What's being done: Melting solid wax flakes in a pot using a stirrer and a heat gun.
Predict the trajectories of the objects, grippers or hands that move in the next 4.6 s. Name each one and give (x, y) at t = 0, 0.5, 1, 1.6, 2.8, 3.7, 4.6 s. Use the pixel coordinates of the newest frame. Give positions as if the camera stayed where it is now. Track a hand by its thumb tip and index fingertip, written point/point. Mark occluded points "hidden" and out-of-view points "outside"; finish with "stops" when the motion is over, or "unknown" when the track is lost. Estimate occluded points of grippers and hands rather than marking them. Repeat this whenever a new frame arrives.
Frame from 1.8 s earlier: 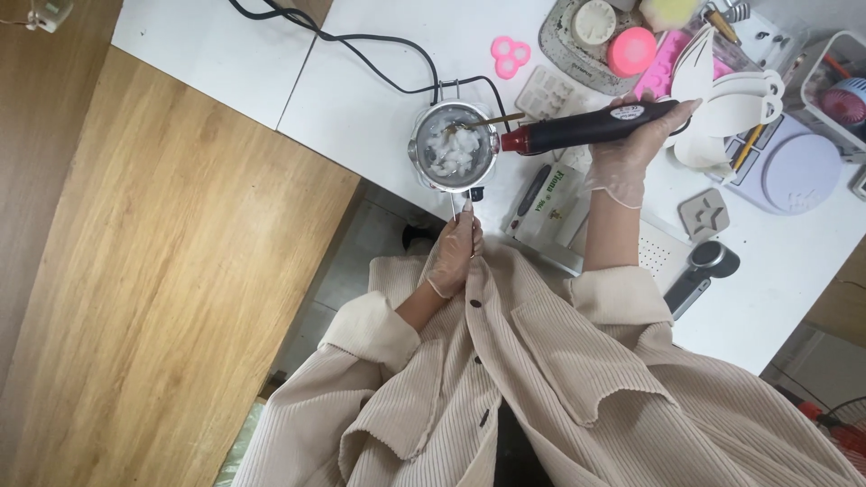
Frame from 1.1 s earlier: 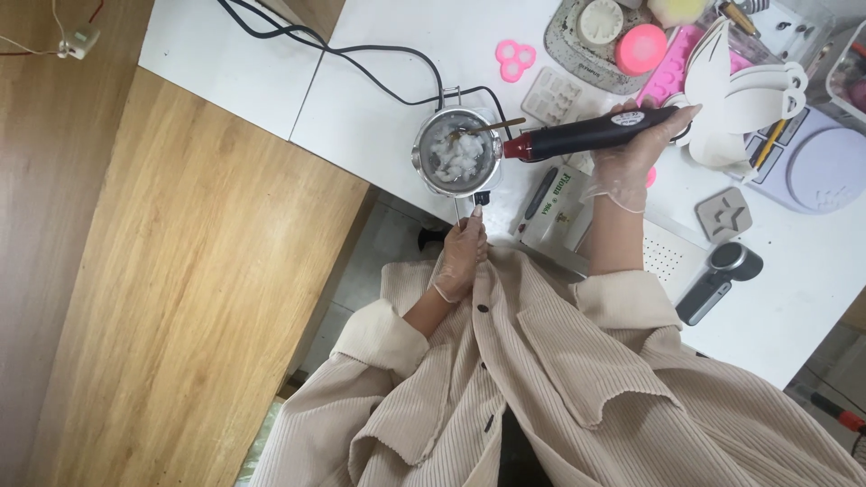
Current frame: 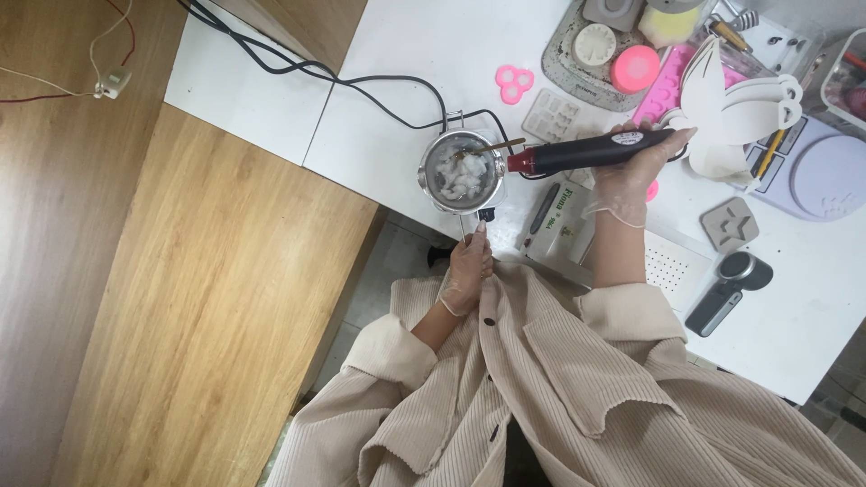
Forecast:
black and red heat gun: (593, 152) (590, 150) (591, 145) (594, 147) (588, 145) (592, 143) (609, 114)
right hand: (698, 129)/(648, 126) (698, 128)/(656, 122) (700, 128)/(652, 122) (703, 126)/(651, 120) (700, 119)/(646, 116) (707, 121)/(657, 116) (729, 93)/(674, 85)

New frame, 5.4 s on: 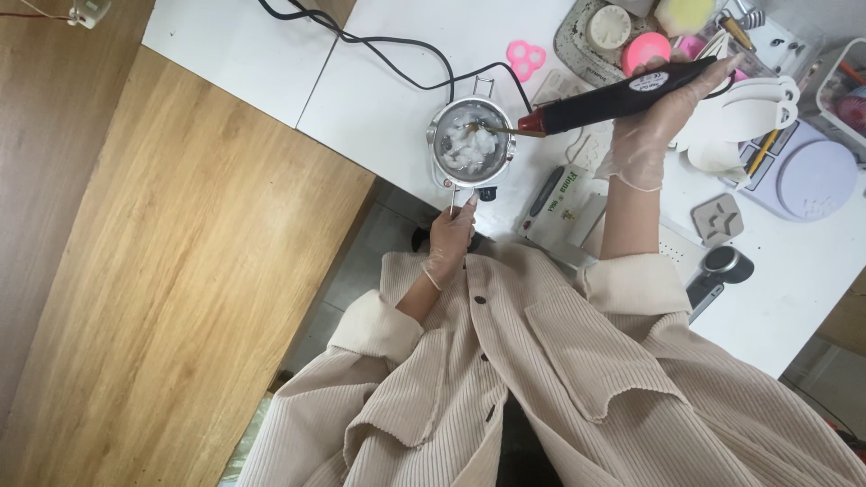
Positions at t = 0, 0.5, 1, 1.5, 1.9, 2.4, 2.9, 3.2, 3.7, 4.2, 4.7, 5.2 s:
black and red heat gun: (614, 100) (616, 98) (615, 98) (610, 83) (619, 77) (618, 68) (619, 62) (616, 57) (628, 62) (637, 71) (640, 92) (635, 101)
small steel melting pot: (471, 141) (471, 138) (472, 139) (475, 139) (481, 138) (484, 137) (487, 140) (490, 148) (497, 158) stops
left hand: (476, 198)/(474, 214) (477, 196)/(475, 215) (475, 195)/(475, 214) (477, 197)/(475, 214) (473, 196)/(461, 210) (472, 195)/(453, 204) (461, 195)/(437, 175) (457, 201)/(438, 177) stops
right hand: (743, 61)/(689, 61) (744, 56)/(693, 52) (740, 65)/(687, 59) (733, 39)/(673, 33) (741, 36)/(680, 32) (737, 17)/(686, 13) (739, 8)/(688, 8) outside/(676, 2) outside/(685, 4) (747, 13)/(691, 24) (759, 50)/(699, 49) (751, 77)/(714, 45)

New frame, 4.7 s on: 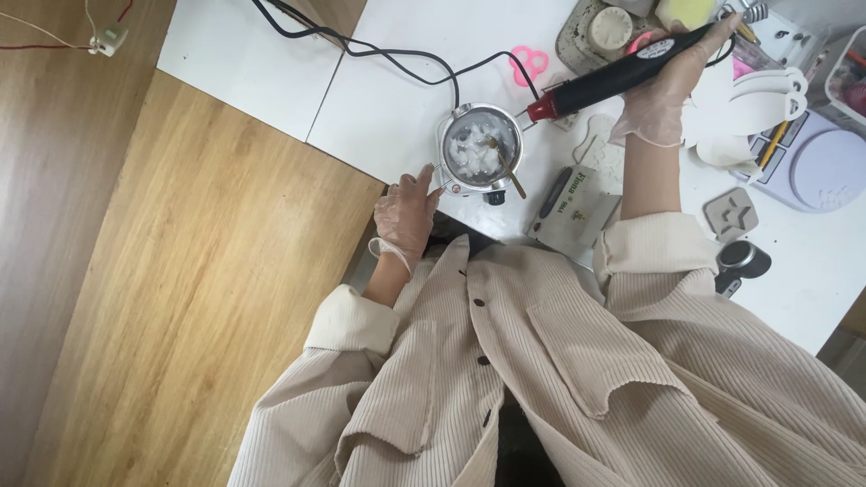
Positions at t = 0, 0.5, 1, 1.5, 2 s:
small steel melting pot: (480, 146) (480, 144) (479, 143) (480, 147) (488, 168)
right hand: (735, 20)/(676, 27) (731, 49)/(691, 22) (730, 44)/(685, 17) (738, 30)/(668, 8) outside/(659, 8)

